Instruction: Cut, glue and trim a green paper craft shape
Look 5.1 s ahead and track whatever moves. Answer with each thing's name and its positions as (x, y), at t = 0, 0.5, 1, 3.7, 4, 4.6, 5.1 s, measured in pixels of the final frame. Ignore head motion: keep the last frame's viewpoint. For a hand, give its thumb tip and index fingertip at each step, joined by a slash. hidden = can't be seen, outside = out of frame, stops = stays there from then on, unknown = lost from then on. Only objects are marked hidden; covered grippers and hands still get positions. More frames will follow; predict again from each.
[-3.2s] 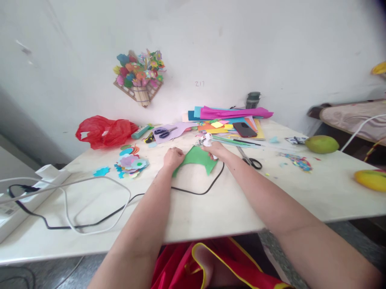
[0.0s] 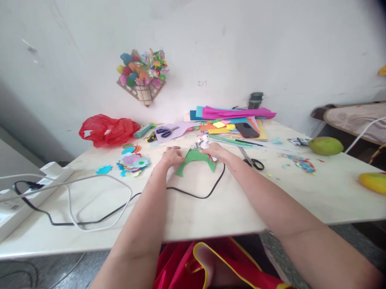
green paper cutout: (195, 156) (195, 155) (195, 155) (191, 145) stops
white hot glue gun: (203, 143) (203, 142) hidden (196, 148) stops
left hand: (184, 159)/(182, 160) (178, 162)/(179, 163) (177, 162)/(178, 162) (175, 163)/(175, 162) stops

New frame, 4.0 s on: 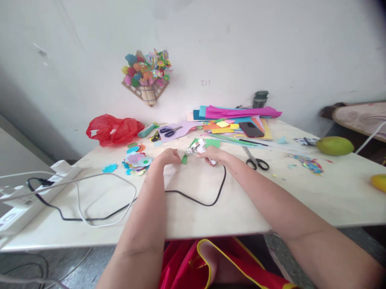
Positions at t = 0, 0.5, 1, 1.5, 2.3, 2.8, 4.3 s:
white hot glue gun: (200, 147) (199, 148) (198, 149) (197, 150) (212, 134) (210, 134) (207, 138)
left hand: (177, 162)/(179, 162) (178, 163)/(179, 162) (178, 163)/(179, 162) (177, 163)/(179, 162) (177, 152)/(176, 153) (184, 150)/(184, 148) (185, 151)/(185, 151)
right hand: (196, 157)/(203, 157) (195, 159)/(202, 159) (194, 160)/(202, 159) (195, 162)/(202, 161) (203, 140)/(206, 142) (203, 141)/(204, 143) (201, 144)/(201, 145)

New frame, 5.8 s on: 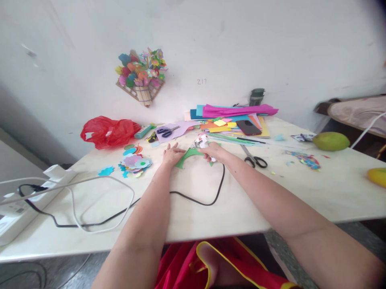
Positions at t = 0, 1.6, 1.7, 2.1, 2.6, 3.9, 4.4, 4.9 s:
white hot glue gun: (202, 142) (200, 143) (199, 145) (199, 145) (208, 136) (207, 137) stops
right hand: (197, 151)/(203, 155) (195, 152)/(202, 154) (195, 153)/(202, 154) (195, 154)/(201, 155) (202, 142)/(204, 145) (200, 142)/(201, 142) unknown

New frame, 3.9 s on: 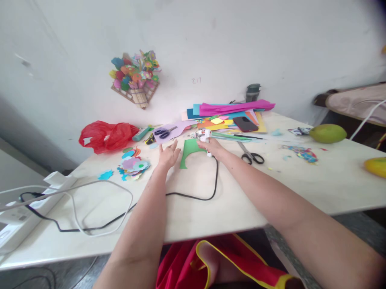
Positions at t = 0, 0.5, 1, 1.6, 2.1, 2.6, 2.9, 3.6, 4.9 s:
green paper cutout: (192, 147) (192, 148) (192, 150) (192, 153) (193, 156) (193, 157) (193, 157) (193, 157) (195, 154)
white hot glue gun: (203, 136) (203, 137) (202, 138) (201, 141) (200, 144) (198, 145) (199, 144) (198, 145) (206, 139)
left hand: (178, 149)/(181, 142) (183, 152)/(185, 143) (184, 155)/(181, 150) (182, 156)/(183, 156) (181, 155)/(183, 156) (181, 155)/(183, 156) (181, 156)/(183, 156) (181, 155)/(183, 156) (185, 151)/(183, 149)

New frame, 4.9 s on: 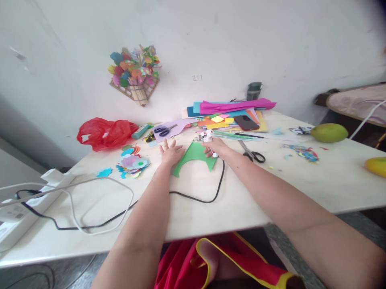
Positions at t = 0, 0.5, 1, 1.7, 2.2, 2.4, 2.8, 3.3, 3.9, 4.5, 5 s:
left hand: (185, 149)/(183, 147) (186, 151)/(183, 145) (187, 151)/(182, 143) (187, 152)/(188, 148) (187, 150)/(186, 144) (184, 148)/(185, 142) (187, 152)/(191, 145) (186, 147)/(187, 143) (188, 148)/(189, 143) (185, 142)/(190, 140) (187, 146)/(190, 139)

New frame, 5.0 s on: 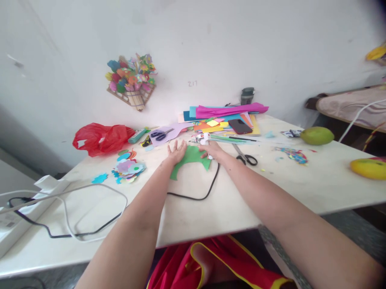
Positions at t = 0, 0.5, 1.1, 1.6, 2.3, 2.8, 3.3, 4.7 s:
white hot glue gun: (203, 140) (203, 137) (203, 138) (201, 138) (189, 154) (187, 155) (187, 155) (198, 142)
left hand: (183, 150)/(186, 142) (183, 150)/(178, 143) (179, 150)/(174, 144) (178, 158)/(173, 149) (178, 162)/(174, 153) (177, 163)/(173, 153) (177, 163)/(173, 153) (177, 159)/(173, 151)
right hand: (197, 146)/(198, 145) (198, 144)/(199, 143) (198, 144)/(199, 144) (195, 147)/(198, 147) (189, 164)/(195, 164) (186, 166)/(196, 165) (187, 165)/(197, 164) (193, 150)/(198, 152)

